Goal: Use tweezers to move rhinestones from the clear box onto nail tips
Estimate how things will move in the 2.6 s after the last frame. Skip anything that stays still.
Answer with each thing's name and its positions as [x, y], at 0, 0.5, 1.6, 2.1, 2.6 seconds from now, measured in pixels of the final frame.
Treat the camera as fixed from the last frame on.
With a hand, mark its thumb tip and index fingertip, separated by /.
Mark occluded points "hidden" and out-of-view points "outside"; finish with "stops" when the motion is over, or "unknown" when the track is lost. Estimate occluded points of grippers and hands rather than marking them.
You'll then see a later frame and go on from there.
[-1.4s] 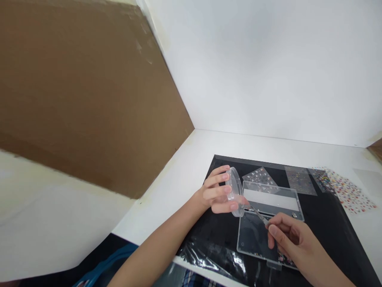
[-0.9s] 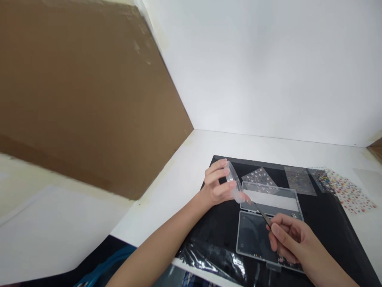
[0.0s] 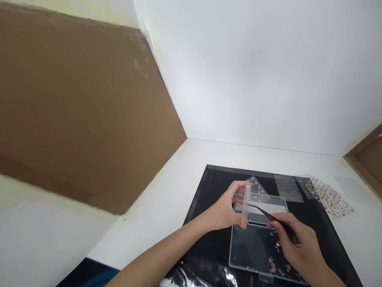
round clear plastic container: [246, 205] [247, 208] [234, 186] [230, 178] [231, 178]
curved metal tweezers: [272, 218] [276, 218] [271, 228] [282, 260] outside
left hand: [255, 233]/[251, 187] [250, 246]/[255, 191] [232, 199]/[238, 170] [231, 186]/[230, 163] [234, 183]/[231, 162]
right hand: [271, 222]/[267, 221] [276, 221]/[270, 220] [275, 239]/[270, 231] unknown

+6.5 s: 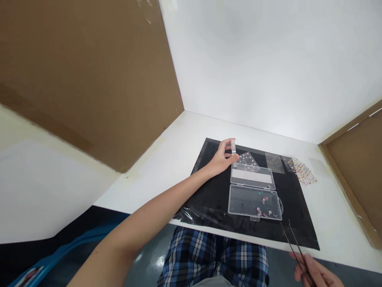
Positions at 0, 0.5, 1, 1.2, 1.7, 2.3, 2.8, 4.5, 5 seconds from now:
round clear plastic container: [234, 151] [234, 154] [236, 157] [238, 160] [237, 164] [241, 167] [238, 163] hidden hidden
curved metal tweezers: hidden hidden [283, 193] [263, 165] [264, 168] [266, 168] [261, 168] [252, 180] [251, 181]
left hand: [239, 155]/[234, 140] [230, 150]/[239, 140] [217, 138]/[249, 147] [222, 153]/[245, 145] [233, 198]/[240, 147] [233, 188]/[244, 150] [237, 179]/[240, 147] unknown

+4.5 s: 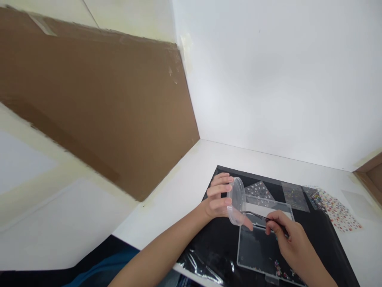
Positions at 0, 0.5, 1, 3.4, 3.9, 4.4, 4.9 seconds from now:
curved metal tweezers: [266, 220] [265, 221] [265, 222] outside outside outside outside
right hand: [268, 219]/[266, 229] [266, 221]/[264, 231] [266, 221]/[266, 233] outside outside outside outside

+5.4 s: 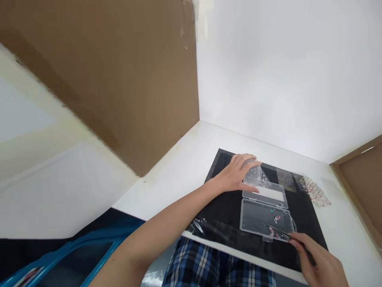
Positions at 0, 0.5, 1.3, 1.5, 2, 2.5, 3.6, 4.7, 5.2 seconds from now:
curved metal tweezers: [289, 237] [285, 211] [293, 216] [306, 223] [315, 237] [318, 247] [315, 253] [321, 257] [322, 259]
right hand: [293, 247]/[287, 238] [286, 210]/[290, 222] [294, 217]/[298, 227] [306, 221]/[314, 236] [318, 233]/[327, 251] [322, 244]/[334, 267] [317, 260]/[310, 249] [336, 277]/[319, 255] [329, 272]/[320, 260]

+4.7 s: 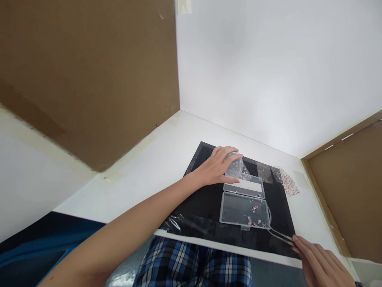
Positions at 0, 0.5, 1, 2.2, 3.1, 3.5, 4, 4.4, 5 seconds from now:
round clear plastic container: [234, 167] [233, 168] [241, 183] [241, 178] [240, 179] [240, 178] [241, 179] [238, 171] [235, 169]
curved metal tweezers: [289, 241] [289, 241] [272, 201] [265, 181] [264, 180] [262, 180] [261, 181] [262, 180] [255, 184]
left hand: [239, 181]/[243, 156] [239, 185]/[243, 155] [233, 219]/[245, 168] [229, 217]/[239, 160] [229, 219]/[239, 160] [230, 220]/[240, 159] [232, 220]/[242, 161] [236, 203]/[237, 154] [237, 184]/[238, 154]
right hand: [299, 255]/[287, 239] [294, 252]/[288, 242] [276, 206]/[267, 202] [272, 184]/[266, 182] [271, 182]/[265, 181] [269, 182]/[263, 182] [267, 182]/[262, 182] [267, 182]/[262, 182] [260, 182]/[256, 184]

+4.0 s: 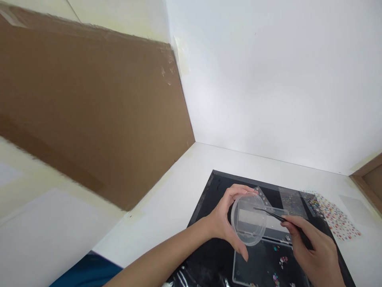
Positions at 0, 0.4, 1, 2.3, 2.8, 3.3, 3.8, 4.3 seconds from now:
round clear plastic container: [249, 220] [246, 206] [244, 203] [249, 209] stops
curved metal tweezers: [281, 219] [283, 218] [279, 219] [278, 216] [273, 218] [274, 217] [272, 220] [271, 220]
left hand: [241, 284]/[246, 195] [248, 254]/[243, 185] [246, 225]/[247, 182] [256, 235]/[256, 195] stops
right hand: [289, 222]/[283, 221] [289, 221]/[283, 220] [285, 218]/[282, 219] [285, 217]/[281, 215] [279, 218]/[275, 219] [281, 218]/[278, 221] [278, 221]/[275, 222] [277, 220]/[274, 222]

